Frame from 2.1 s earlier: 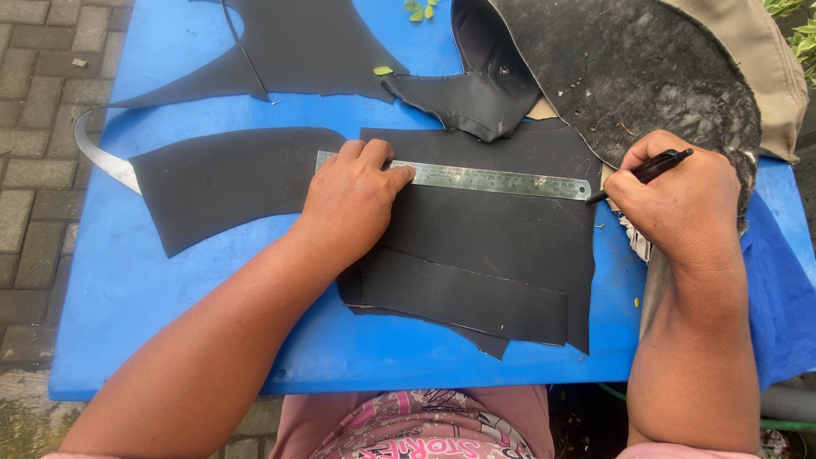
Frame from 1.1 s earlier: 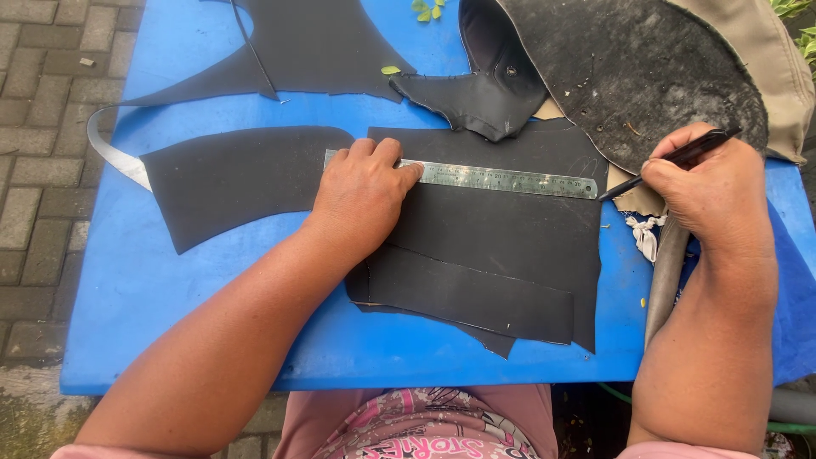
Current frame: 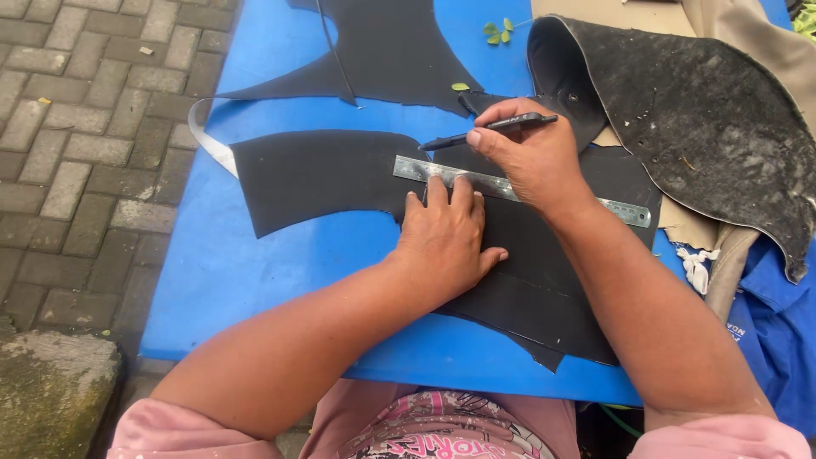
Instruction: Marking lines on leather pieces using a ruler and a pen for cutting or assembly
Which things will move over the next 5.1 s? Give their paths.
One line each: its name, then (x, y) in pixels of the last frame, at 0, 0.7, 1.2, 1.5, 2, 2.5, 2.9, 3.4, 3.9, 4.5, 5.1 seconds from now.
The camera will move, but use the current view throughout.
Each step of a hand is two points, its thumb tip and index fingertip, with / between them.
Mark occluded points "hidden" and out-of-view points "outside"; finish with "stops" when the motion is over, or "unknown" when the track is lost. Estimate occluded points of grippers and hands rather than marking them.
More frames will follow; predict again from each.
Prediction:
black pen: (488, 133) (610, 166) (710, 183) (733, 189) (713, 197) (629, 196) (557, 163) (428, 159) (476, 166) (665, 189) (700, 189)
left hand: (502, 256)/(471, 198) (502, 251)/(471, 194) (496, 248)/(470, 194) (495, 249)/(471, 197) (498, 248)/(471, 196) (497, 247)/(468, 195) (495, 252)/(470, 199) (497, 252)/(461, 210) (498, 256)/(477, 205) (484, 218)/(490, 174) (464, 186)/(471, 167)
right hand: (465, 134)/(478, 118) (593, 161)/(598, 160) (692, 182)/(695, 181) (710, 188)/(714, 188) (702, 201)/(698, 200) (623, 204)/(614, 203) (534, 163)/(549, 149) (410, 164)/(412, 155) (459, 173)/(461, 165) (640, 192)/(644, 192) (685, 195)/(680, 192)

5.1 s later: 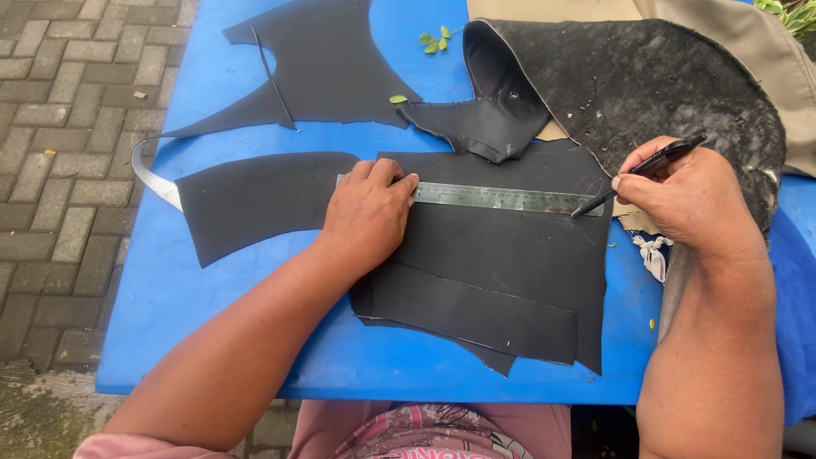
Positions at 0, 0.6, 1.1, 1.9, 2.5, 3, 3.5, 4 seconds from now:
black pen: (637, 176) (664, 168) (663, 159) (615, 156) (604, 168) (623, 168) (633, 167) (631, 168)
left hand: (407, 197)/(413, 177) (405, 193)/(414, 178) (404, 192)/(414, 179) (394, 197)/(417, 187) (351, 192)/(367, 184) (351, 195)/(364, 185) (352, 202)/(362, 191) (359, 195)/(364, 194)
right hand: (624, 183)/(618, 180) (651, 177)/(645, 173) (654, 167)/(646, 160) (590, 154)/(595, 149) (587, 168)/(589, 165) (605, 171)/(608, 170) stops

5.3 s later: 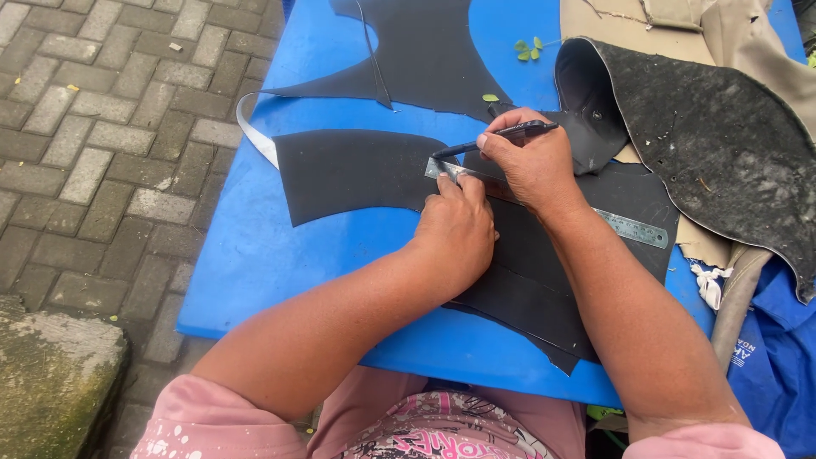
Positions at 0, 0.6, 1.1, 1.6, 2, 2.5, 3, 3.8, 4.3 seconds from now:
black pen: (496, 140) (697, 197) (737, 212) (727, 221) (723, 220) (701, 221) (636, 219) (747, 209) (527, 166)
left hand: (494, 232)/(466, 197) (506, 236)/(487, 190) (503, 233)/(494, 182) (503, 233)/(492, 183) (504, 232)/(492, 182) (503, 233)/(491, 184) (503, 234)/(491, 183) (504, 230)/(493, 179) (425, 134)/(426, 135)
right hand: (478, 140)/(488, 132) (680, 195)/(683, 194) (728, 214)/(723, 210) (711, 224)/(711, 225) (707, 228)/(702, 225) (686, 233)/(677, 227) (612, 218)/(621, 214) (722, 203)/(728, 204) (505, 164)/(520, 153)

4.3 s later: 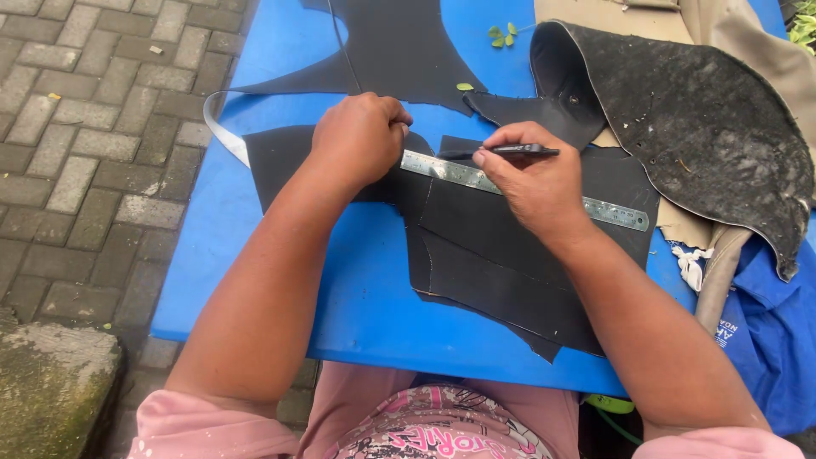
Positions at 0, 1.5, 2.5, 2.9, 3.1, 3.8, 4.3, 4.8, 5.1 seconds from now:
black pen: (498, 153) (686, 188) (694, 185) (564, 183) (557, 184) (644, 189) (718, 199) (704, 214) (659, 196)
left hand: (397, 125)/(399, 126) (451, 184)/(461, 170) (456, 182)/(459, 157) (468, 190)/(472, 170) stops
right hand: (476, 152)/(490, 140) (666, 190)/(665, 183) (677, 184)/(673, 176) (543, 185)/(554, 175) (538, 179)/(547, 175) (624, 184)/(625, 185) (703, 203)/(693, 201) (691, 217)/(686, 218) (629, 190)/(632, 191)

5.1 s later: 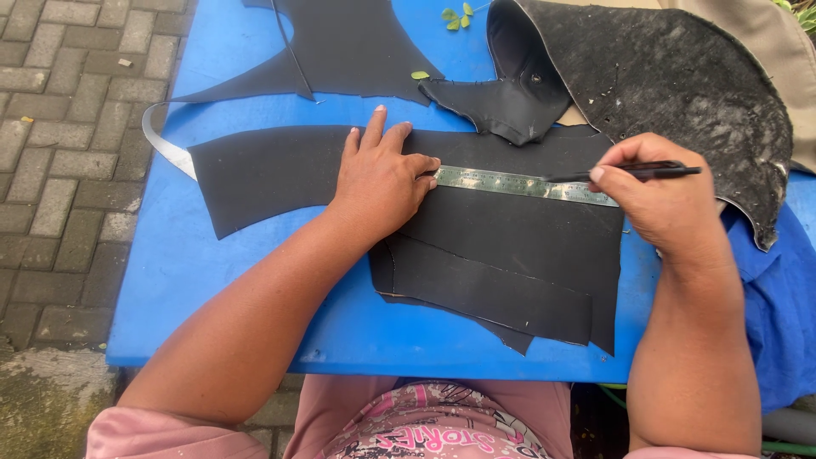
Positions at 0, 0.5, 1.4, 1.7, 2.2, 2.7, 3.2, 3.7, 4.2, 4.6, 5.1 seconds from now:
black pen: (625, 175) (620, 168) (693, 174) (640, 165) (614, 173) (521, 196) (600, 192) (641, 186) (712, 174) (666, 153) (639, 143)
right hand: (595, 170)/(597, 171) (602, 165)/(596, 168) (682, 177)/(673, 177) (621, 159)/(619, 156) (587, 170)/(595, 168) (502, 196)/(505, 191) (583, 196)/(579, 195) (627, 193)/(618, 191) (690, 178)/(685, 176) (651, 166)/(644, 163) (626, 153)/(652, 169)

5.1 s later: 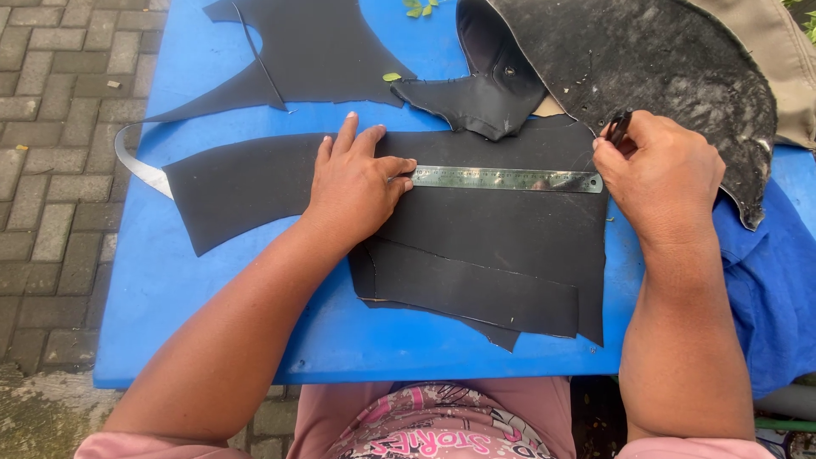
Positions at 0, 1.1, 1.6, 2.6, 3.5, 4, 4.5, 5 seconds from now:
black pen: (618, 130) (410, 132) (411, 123) (505, 137) (648, 139) (668, 145) (627, 152) (397, 140)
left hand: (406, 181)/(413, 164) (443, 248)/(407, 199) (440, 246)/(406, 207) (433, 238)/(402, 211) (437, 230)/(411, 190) (437, 229)/(411, 189) (438, 229)/(409, 193) (445, 245)/(411, 196)
right hand: (606, 142)/(633, 156) (387, 133)/(403, 121) (388, 125)/(403, 115) (482, 143)/(495, 133) (631, 144)/(628, 142) (665, 153)/(654, 151) (614, 166)/(608, 161) (376, 150)/(384, 131)

